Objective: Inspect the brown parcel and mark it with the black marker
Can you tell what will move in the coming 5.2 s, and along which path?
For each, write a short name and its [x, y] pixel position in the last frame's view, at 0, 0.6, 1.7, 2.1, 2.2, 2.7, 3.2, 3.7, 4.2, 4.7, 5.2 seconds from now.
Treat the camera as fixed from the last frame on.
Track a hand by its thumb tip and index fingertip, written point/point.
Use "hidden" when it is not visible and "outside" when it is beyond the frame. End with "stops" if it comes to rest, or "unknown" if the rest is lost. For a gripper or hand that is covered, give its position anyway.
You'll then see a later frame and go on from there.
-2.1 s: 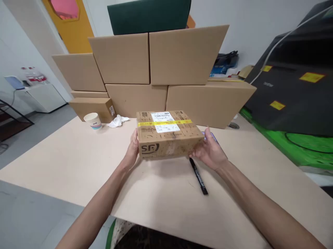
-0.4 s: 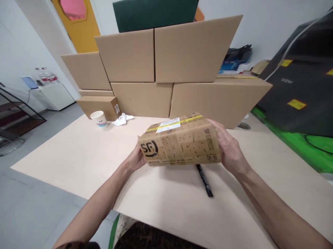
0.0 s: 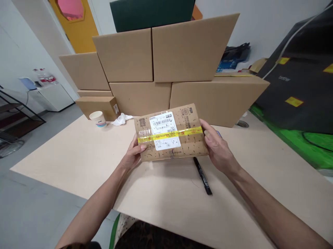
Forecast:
brown parcel with yellow tape: [170, 133] [170, 130] [169, 127] [165, 127] [168, 126] [168, 124] [171, 136] [170, 143] [160, 136] [162, 137] [167, 133]
left hand: [146, 145]/[147, 128] [136, 135]/[142, 125] [143, 136]/[142, 133] [144, 140]/[139, 126] [145, 142]/[139, 126] [141, 138]/[139, 133] [148, 145]/[145, 125] [147, 141]/[153, 137] [141, 136]/[149, 132] [144, 138]/[149, 133] [141, 141]/[144, 122]
right hand: [204, 134]/[196, 120] [203, 129]/[196, 127] [201, 145]/[196, 136] [201, 140]/[198, 128] [200, 135]/[196, 126] [201, 128]/[189, 132] [201, 129]/[190, 131] [189, 139]/[184, 128] [196, 161]/[190, 152] [187, 127]/[180, 131] [200, 118]/[179, 115]

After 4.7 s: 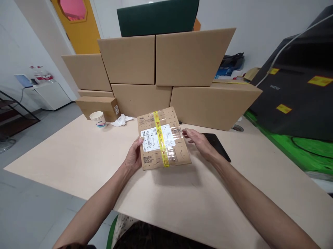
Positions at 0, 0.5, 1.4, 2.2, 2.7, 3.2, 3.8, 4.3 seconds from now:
brown parcel with yellow tape: [162, 138] [168, 135] [177, 143] [171, 138] [175, 139] [178, 134] [187, 137] [181, 142]
left hand: [145, 139]/[149, 135] [142, 141]/[145, 123] unknown
right hand: [186, 130]/[179, 133] [199, 121]/[180, 118] [202, 126]/[188, 123] [187, 131]/[178, 126] [183, 131]/[181, 134] [194, 127]/[179, 126] [190, 134]/[215, 105] [194, 131]/[199, 114]

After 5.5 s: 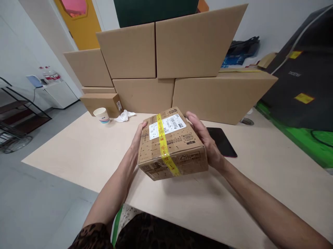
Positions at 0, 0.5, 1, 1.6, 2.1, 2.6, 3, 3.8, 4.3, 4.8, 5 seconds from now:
brown parcel with yellow tape: [171, 143] [170, 152] [172, 138] [184, 132] [174, 126] [173, 127] [180, 125] [173, 124] [174, 127] [171, 127] [171, 127]
black marker: [212, 149] [212, 149] [212, 149] [212, 149] [212, 149] [212, 149] [212, 149] [212, 149] [212, 149] [212, 149] [207, 143]
left hand: [147, 121]/[157, 122] [155, 125]/[169, 127] unknown
right hand: [202, 144]/[186, 118] [203, 212]/[178, 138] [185, 166]/[194, 107] [199, 116]/[197, 113] [194, 119]/[181, 119] [208, 111]/[183, 116] [208, 113]/[189, 114] [189, 143]/[192, 105] [189, 145]/[189, 108] [204, 133]/[196, 128] [210, 142]/[202, 143]

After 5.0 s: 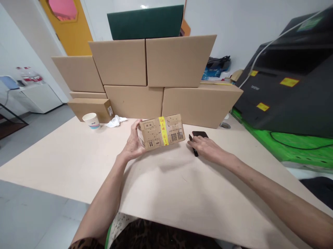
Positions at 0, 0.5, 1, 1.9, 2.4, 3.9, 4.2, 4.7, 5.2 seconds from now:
brown parcel with yellow tape: [162, 132] [161, 131] [160, 130] [162, 130] [152, 139] [168, 133] [168, 134] [171, 126] [167, 126]
black marker: [193, 145] [200, 134] [193, 142] [181, 153] stops
left hand: [154, 149]/[140, 120] [154, 149]/[139, 120] [154, 149]/[140, 120] [155, 151]/[140, 119] [133, 125]/[136, 122] [153, 140]/[152, 119] [155, 141]/[154, 120] [164, 146]/[153, 121] [170, 151]/[138, 121]
right hand: [197, 145]/[190, 146] [193, 135]/[194, 137] [187, 143]/[186, 144] [185, 145]/[177, 138] [176, 141]/[171, 121] [182, 131]/[169, 127] [183, 135]/[170, 128] [178, 141]/[190, 116] [171, 147]/[192, 118]

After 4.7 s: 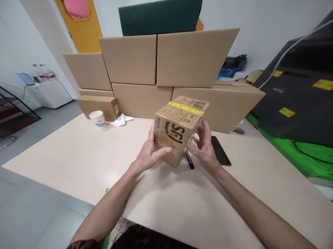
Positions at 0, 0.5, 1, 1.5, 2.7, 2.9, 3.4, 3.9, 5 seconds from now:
brown parcel with yellow tape: [181, 129] [176, 128] [175, 132] [174, 134] [169, 135] [175, 130] [180, 141] [182, 143] [171, 142]
left hand: [172, 149]/[160, 121] [178, 155]/[145, 121] [164, 142]/[156, 124] [162, 148]/[149, 127] [157, 146]/[156, 125] [163, 153]/[152, 120] [163, 155]/[155, 127] [161, 151]/[166, 140] [158, 147]/[157, 127]
right hand: [187, 145]/[201, 118] [179, 151]/[204, 120] [207, 134]/[196, 121] [208, 127]/[195, 127] [186, 146]/[188, 125] [200, 135]/[190, 123] [211, 124]/[194, 122] [193, 127]/[187, 128] [186, 147]/[190, 122]

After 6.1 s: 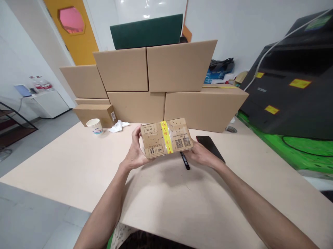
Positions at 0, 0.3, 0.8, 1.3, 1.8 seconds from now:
black marker: [185, 160] [187, 157] [212, 127] hidden hidden
right hand: [182, 150]/[176, 143] [183, 155]/[181, 153] [207, 128]/[204, 122] [203, 144]/[198, 144] [203, 142]/[200, 141]

